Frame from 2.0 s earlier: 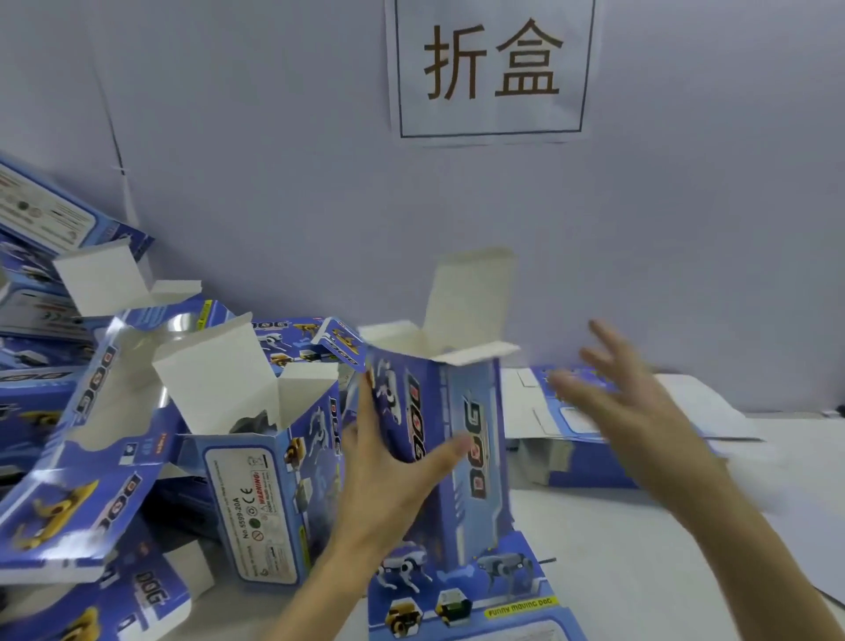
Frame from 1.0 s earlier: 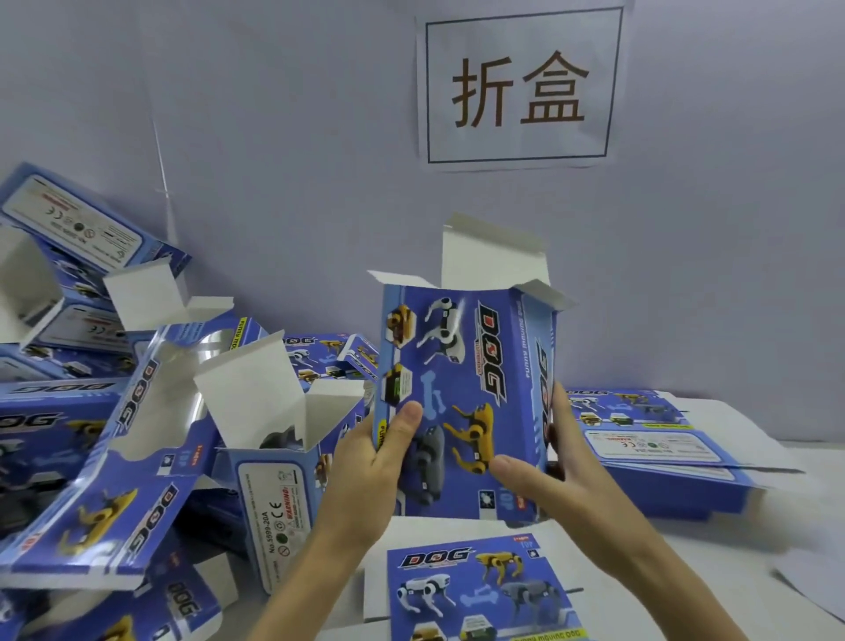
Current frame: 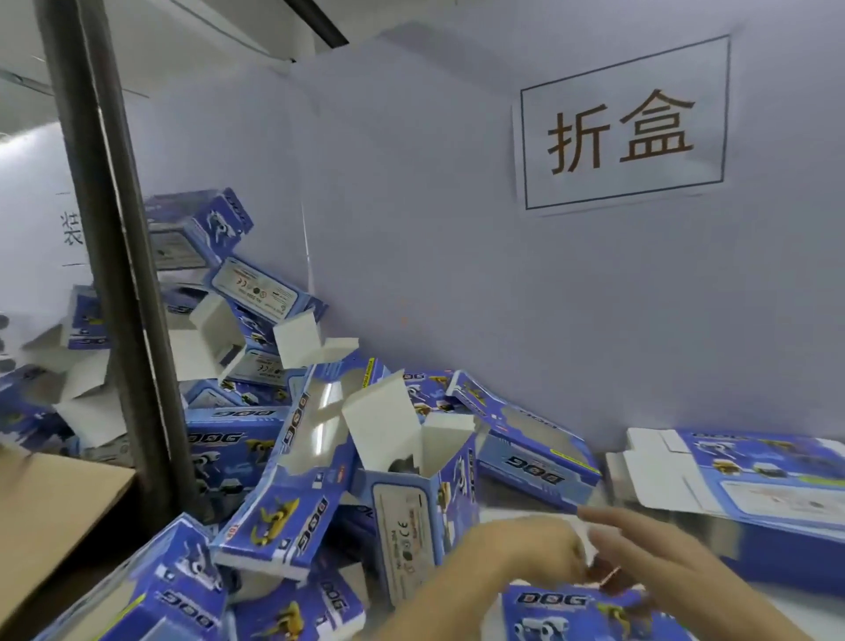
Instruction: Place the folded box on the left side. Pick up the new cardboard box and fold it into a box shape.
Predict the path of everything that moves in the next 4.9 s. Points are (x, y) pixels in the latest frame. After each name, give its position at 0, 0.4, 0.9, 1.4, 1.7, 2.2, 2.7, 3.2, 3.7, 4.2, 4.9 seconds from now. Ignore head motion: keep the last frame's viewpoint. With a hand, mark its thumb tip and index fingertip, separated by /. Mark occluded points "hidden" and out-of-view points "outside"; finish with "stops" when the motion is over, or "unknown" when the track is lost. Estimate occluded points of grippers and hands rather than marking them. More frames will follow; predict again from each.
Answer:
blue DOG toy box: (588, 621) outside outside (611, 440) (626, 439) (634, 468) (625, 475) (664, 454) (670, 459) (636, 466) (641, 433)
left hand: (591, 566)/(582, 562) outside/(589, 611) (595, 566)/(563, 540) (506, 414)/(506, 408) (545, 426)/(502, 373) (573, 446)/(530, 384) (564, 455)/(537, 423) (618, 541)/(566, 425) (665, 535)/(572, 406) (593, 460)/(563, 403) (715, 602)/(560, 386)
right hand: (577, 537)/(563, 522) outside (660, 585)/(649, 535) (683, 451)/(735, 403) (696, 445)/(707, 409) (641, 466)/(658, 527) (671, 465)/(671, 475) (827, 401)/(787, 408) (710, 443)/(706, 471) (706, 447)/(701, 496) (735, 442)/(721, 479)

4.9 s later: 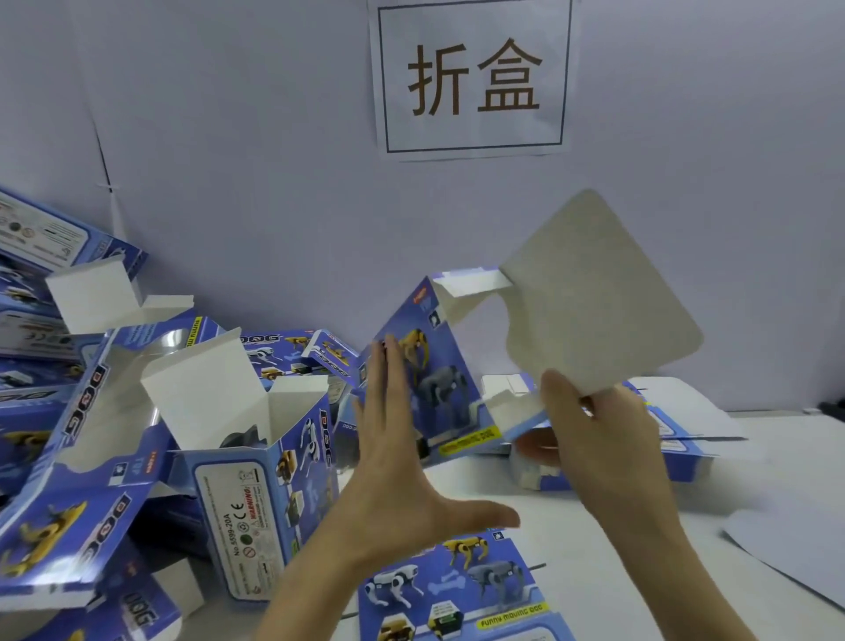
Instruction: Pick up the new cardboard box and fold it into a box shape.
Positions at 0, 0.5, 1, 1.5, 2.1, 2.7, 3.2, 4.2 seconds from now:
blue DOG toy box: (469, 370) (474, 410) (454, 403) (466, 405) (439, 402) (430, 396) (416, 378) (434, 406)
left hand: (527, 521)/(397, 329) (474, 503)/(388, 333) (457, 493)/(388, 325) (479, 493)/(420, 344) (493, 475)/(414, 332) (480, 468)/(403, 328) (473, 454)/(380, 313) (479, 480)/(420, 336)
right hand: (553, 374)/(541, 408) (597, 348)/(577, 360) (578, 365)/(565, 360) (642, 334)/(599, 318) (497, 378)/(487, 322) (476, 423)/(480, 327) (503, 400)/(480, 341) (458, 424)/(462, 348)

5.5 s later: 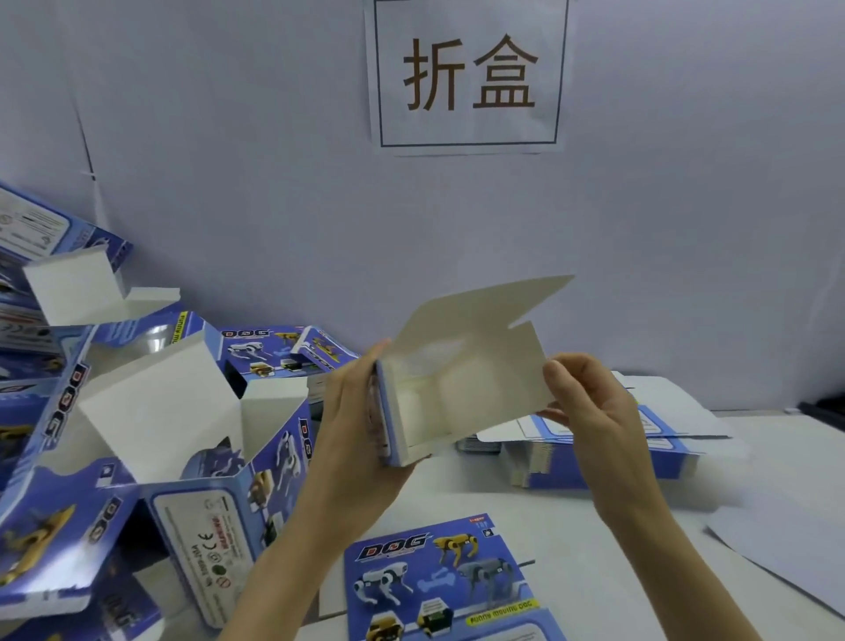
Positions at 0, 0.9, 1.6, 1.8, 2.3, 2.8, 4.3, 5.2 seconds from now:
blue DOG toy box: (456, 390) (465, 425) (455, 403) (454, 389) (437, 398) (452, 378) (490, 428) (476, 422)
left hand: (435, 452)/(392, 349) (438, 466)/(436, 371) (376, 376)/(389, 385) (356, 389)/(372, 376) (370, 404)/(367, 399) (489, 461)/(359, 325) (486, 538)/(418, 352) (484, 514)/(407, 350)
right hand: (551, 363)/(532, 376) (525, 406)/(538, 444) (529, 375)/(523, 382) (540, 372)/(524, 383) (513, 382)/(497, 395) (543, 377)/(532, 388) (598, 352)/(601, 319) (582, 341)/(581, 309)

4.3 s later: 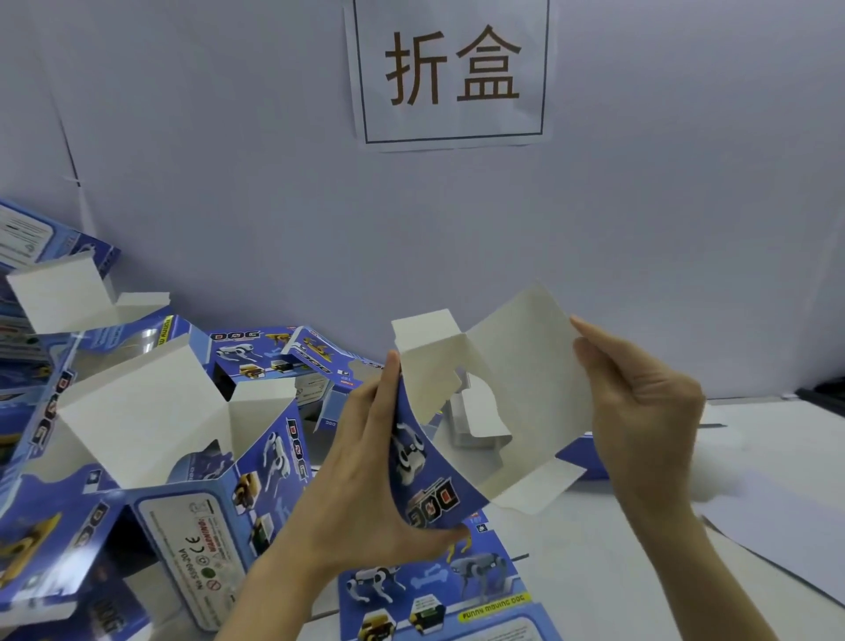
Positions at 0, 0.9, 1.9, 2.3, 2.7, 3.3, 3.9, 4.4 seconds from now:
blue DOG toy box: (469, 423) (453, 417) (398, 361) (389, 362) (399, 365) (336, 349) outside outside
left hand: (469, 534)/(398, 349) (469, 510)/(386, 347) (363, 385)/(375, 416) (357, 382)/(379, 419) (360, 387)/(381, 420) (281, 379)/(308, 380) (301, 332)/(320, 323) (434, 605)/(450, 570)
right hand: (581, 343)/(583, 310) (562, 333)/(561, 300) (425, 414)/(470, 334) (421, 413)/(467, 334) (428, 420)/(475, 328) (469, 398)/(462, 351) (416, 462)/(404, 443) (447, 632)/(427, 592)

